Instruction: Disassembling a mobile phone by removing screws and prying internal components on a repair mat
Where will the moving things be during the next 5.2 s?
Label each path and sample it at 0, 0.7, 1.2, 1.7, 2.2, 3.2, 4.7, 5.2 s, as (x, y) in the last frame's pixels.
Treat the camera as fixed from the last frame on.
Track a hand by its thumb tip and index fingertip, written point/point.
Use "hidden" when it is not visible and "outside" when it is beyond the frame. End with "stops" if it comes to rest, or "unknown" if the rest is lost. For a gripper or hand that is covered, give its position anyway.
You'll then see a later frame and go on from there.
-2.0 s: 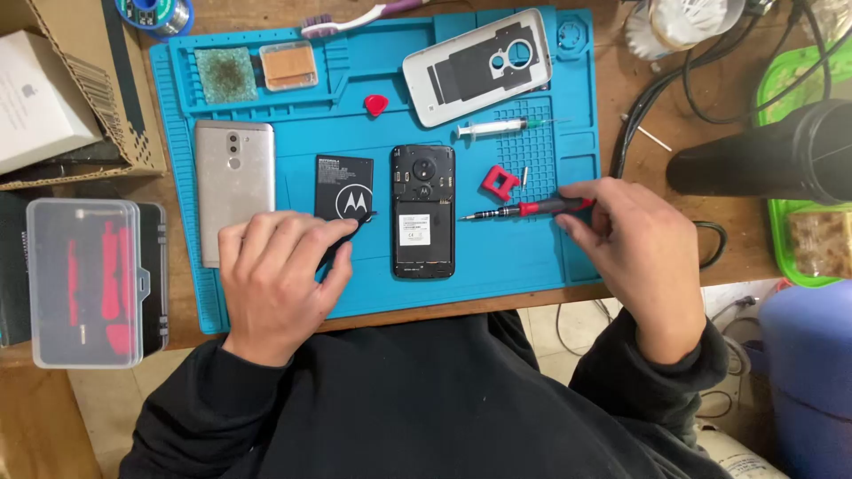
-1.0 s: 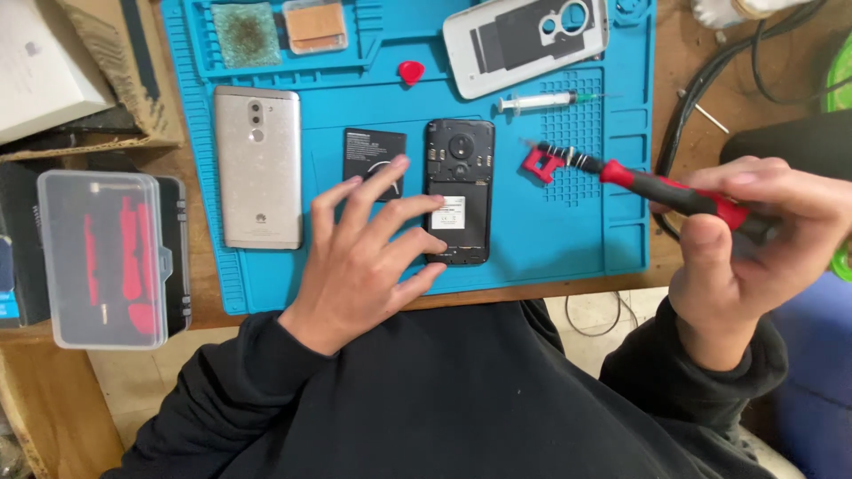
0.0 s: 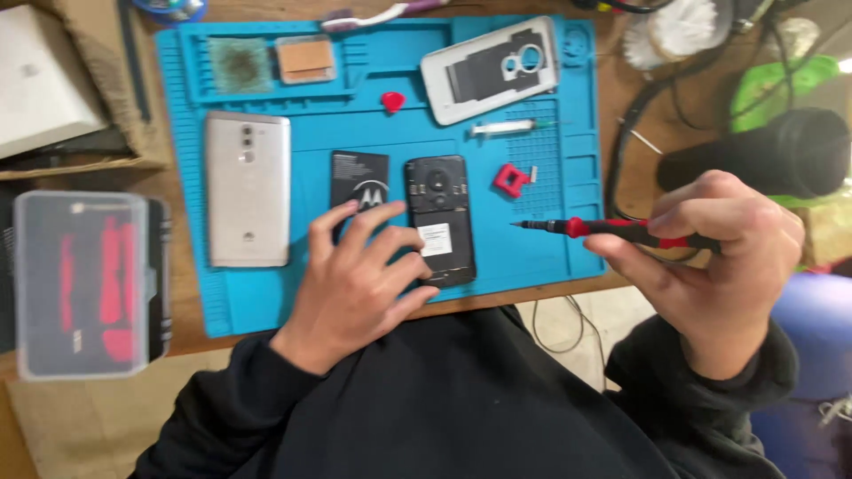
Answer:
red and black screwdriver: (615, 232) (499, 276) (492, 275) (492, 277) (475, 283) (448, 286) (470, 293) (494, 294)
black curved tweezers: hidden hidden hidden hidden hidden hidden (341, 250) (369, 241)
left hand: (434, 284)/(413, 274) (433, 283)/(411, 273) (432, 282)/(410, 271) (432, 284)/(411, 270) (433, 282)/(412, 269) (432, 283)/(412, 271) (347, 249)/(353, 233) (357, 243)/(366, 234)
right hand: (590, 243)/(677, 228) (483, 274)/(530, 268) (478, 276)/(524, 268) (478, 275)/(526, 277) (470, 299)/(493, 291) (434, 326)/(480, 290) (462, 328)/(491, 297) (498, 305)/(548, 316)

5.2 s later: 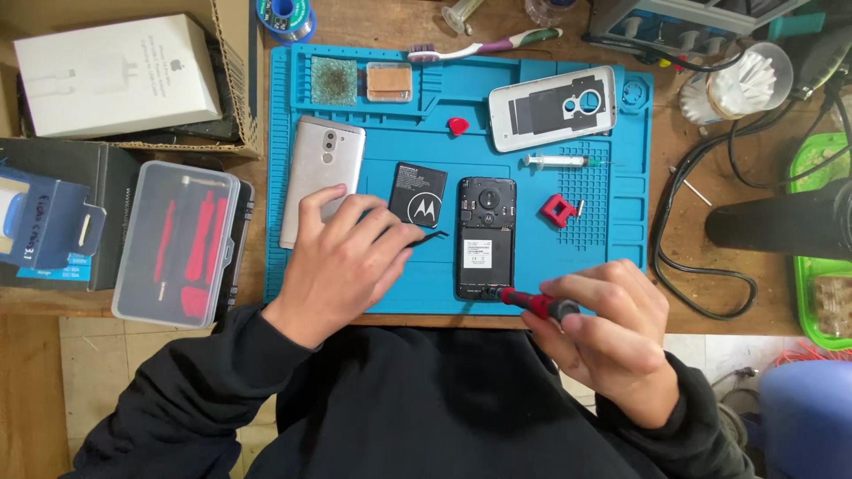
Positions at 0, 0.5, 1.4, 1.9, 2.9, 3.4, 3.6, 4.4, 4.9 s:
red and black screwdriver: (527, 302) (536, 311) (530, 321) (540, 322) (537, 323) (535, 324) (540, 325) (533, 323) (529, 317)
black curved tweezers: (415, 242) (411, 233) (383, 149) (385, 150) (370, 138) hidden hidden hidden hidden
red square magnetizer: (558, 210) (558, 210) (558, 210) (558, 210) (558, 210) (558, 210) (558, 210) (500, 218) (443, 242)
black Motorola battery: (418, 196) (418, 196) (418, 196) (418, 196) (418, 196) (428, 174) (423, 176) (411, 166) (411, 166)
left hand: (404, 242)/(414, 235) (414, 239)/(417, 208) (399, 201)/(431, 191) (398, 184)/(410, 189) (360, 172)/(392, 182) (443, 197)/(446, 182) (526, 222)/(527, 195) (495, 234)/(486, 204) (437, 251)/(427, 228)
right hand: (529, 314)/(577, 330) (533, 324)/(587, 332) (526, 342)/(579, 360) (537, 346)/(589, 363) (536, 346)/(586, 360) (536, 347)/(580, 361) (537, 347)/(584, 361) (545, 353)/(587, 361) (544, 342)/(588, 348)

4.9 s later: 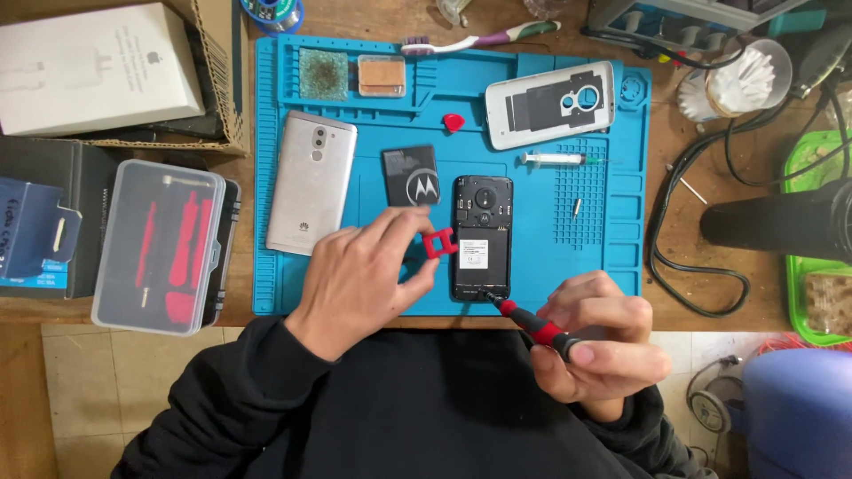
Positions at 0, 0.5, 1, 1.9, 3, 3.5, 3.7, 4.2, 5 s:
red and black screwdriver: (528, 322) (530, 320) (525, 307) (526, 309) (529, 311) (534, 312) (534, 303) stops
black curved tweezers: hidden (391, 280) (390, 273) (388, 267) (398, 262) (406, 255) (409, 266) (369, 279) (395, 277)
red square magnetizer: (439, 243) (426, 263) (434, 259) stops
left hand: (434, 252)/(423, 229) (418, 267)/(413, 249) (410, 261)/(403, 245) (417, 257)/(391, 260) (390, 252)/(426, 238) (404, 264)/(412, 264) (399, 265)/(404, 262) (384, 283)/(343, 298) (420, 268)/(424, 258)
right hand: (544, 348)/(589, 354) (521, 331)/(583, 344) (521, 339)/(577, 323) (519, 341)/(586, 333) (533, 339)/(588, 350) (536, 362)/(596, 348) (561, 344)/(594, 331) (548, 320)/(579, 318) (542, 322)/(582, 321)

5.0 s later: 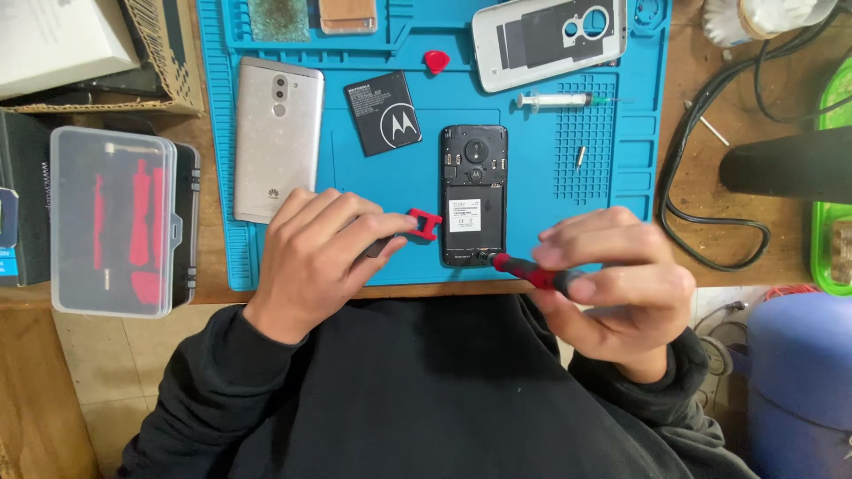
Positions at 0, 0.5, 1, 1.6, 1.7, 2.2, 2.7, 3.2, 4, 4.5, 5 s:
red and black screwdriver: (526, 271) (531, 277) (527, 262) (530, 264) (530, 263) (534, 264) (542, 262) (548, 262) (544, 264) (550, 264) (552, 262)
black curved tweezers: (378, 246) (365, 243) (370, 258) (375, 260) (375, 260) (390, 279) (411, 275) (409, 273) (407, 274) (404, 265) (396, 263)
left hand: (405, 235)/(409, 224) (401, 226)/(394, 219) (403, 244)/(408, 233) (409, 242)/(411, 233) (411, 244)/(411, 232) (431, 260)/(434, 253) (445, 259)/(447, 251) (445, 258)/(449, 251) (444, 262)/(448, 254) (444, 257)/(445, 246) (442, 256)/(443, 244)
right hand: (540, 292)/(586, 291) (534, 296)/(594, 302) (529, 300)/(598, 280) (542, 282)/(609, 279) (539, 284)/(604, 279) (544, 282)/(617, 275) (551, 282)/(628, 274) (566, 288)/(650, 279) (564, 291)/(650, 278) (575, 292)/(661, 283) (580, 288)/(672, 282)

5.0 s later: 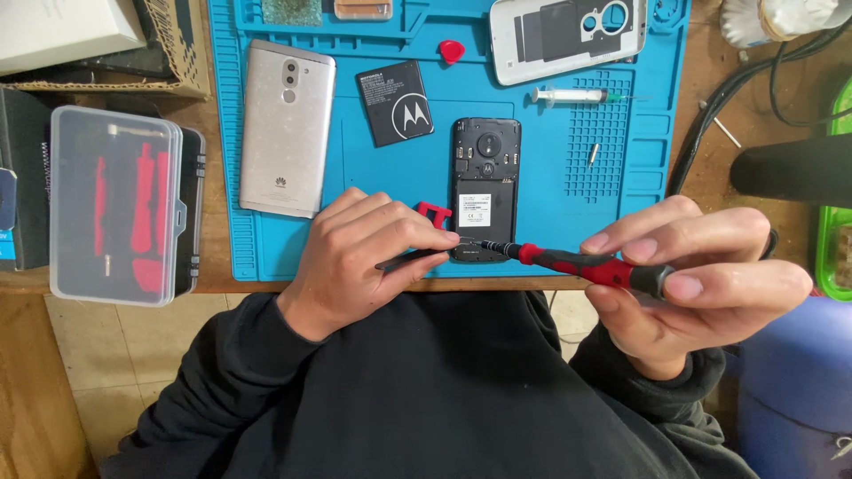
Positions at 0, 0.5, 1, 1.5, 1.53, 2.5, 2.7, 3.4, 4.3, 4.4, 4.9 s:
red and black screwdriver: (567, 262) (566, 262) (564, 261) (587, 253) (594, 248) (612, 178) (612, 177) (640, 174) (657, 169) (655, 173) (651, 178)
black curved tweezers: (405, 258) (404, 258) (404, 258) (392, 255) (389, 255) (363, 239) (361, 236) (405, 218) (437, 247) (449, 253) (463, 260)
red square magnetizer: (433, 216) (433, 216) (433, 216) (433, 216) (433, 216) (433, 216) (433, 216) (432, 220) (403, 186) stops
left hand: (452, 252)/(453, 240) (451, 253)/(453, 242) (449, 251)/(452, 242) (440, 247)/(442, 239) (436, 244)/(437, 236) (404, 224)/(404, 218) (401, 223)/(401, 215) (433, 228)/(433, 176) (456, 257)/(450, 230) (466, 259)/(460, 239) (473, 255)/(462, 244)
right hand: (595, 289)/(693, 286) (597, 285)/(688, 284) (594, 287)/(690, 284) (629, 268)/(722, 277) (634, 262)/(726, 272) (666, 185)/(725, 182) (664, 180)/(726, 181) (705, 177)/(755, 180) (722, 178)/(768, 186) (721, 179)/(769, 188) (712, 182)/(764, 187)

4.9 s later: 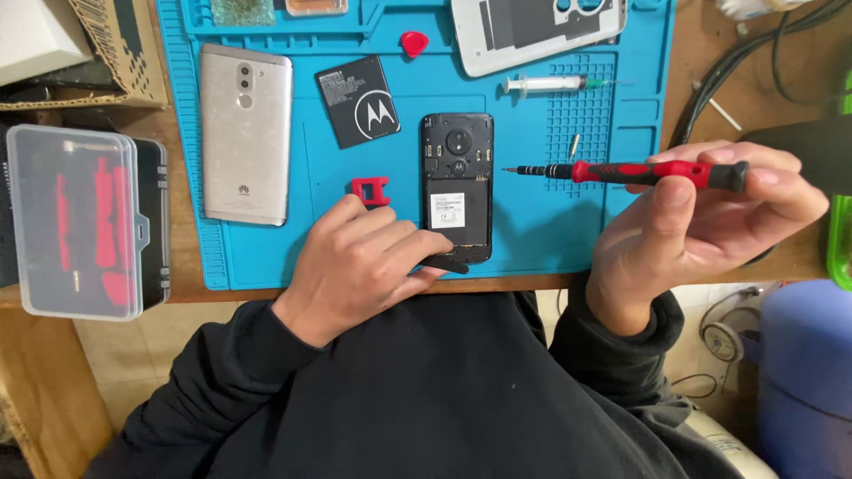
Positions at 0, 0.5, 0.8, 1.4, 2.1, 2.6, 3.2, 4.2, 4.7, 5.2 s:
red and black screwdriver: (623, 173) (613, 174) (617, 174) (633, 170) (629, 169) (628, 170) (658, 167) (617, 212) (614, 221) (602, 209)
black curved tweezers: (437, 262) (413, 279) (406, 282) (401, 235) (385, 245) (374, 239) (389, 231) (328, 286) (315, 286) (319, 281)
opened black Motorola phone: (457, 188) (447, 203) (446, 208) (439, 209) (438, 221) (424, 219) (432, 223) (441, 224) stops
left hand: (448, 256)/(435, 245) (428, 270)/(417, 259) (419, 269)/(409, 259) (454, 300)/(398, 192) (393, 280)/(408, 186) (367, 257)/(394, 178) (409, 255)/(409, 185) (352, 253)/(318, 276) (337, 257)/(303, 285) (332, 297)/(357, 292)
right hand: (687, 177)/(746, 182) (674, 182)/(734, 183) (676, 180)/(736, 182) (696, 175)/(751, 188) (693, 176)/(749, 184) (691, 179)/(747, 181) (724, 181)/(783, 183) (672, 226)/(690, 210) (664, 241)/(695, 235) (676, 238)/(715, 280)

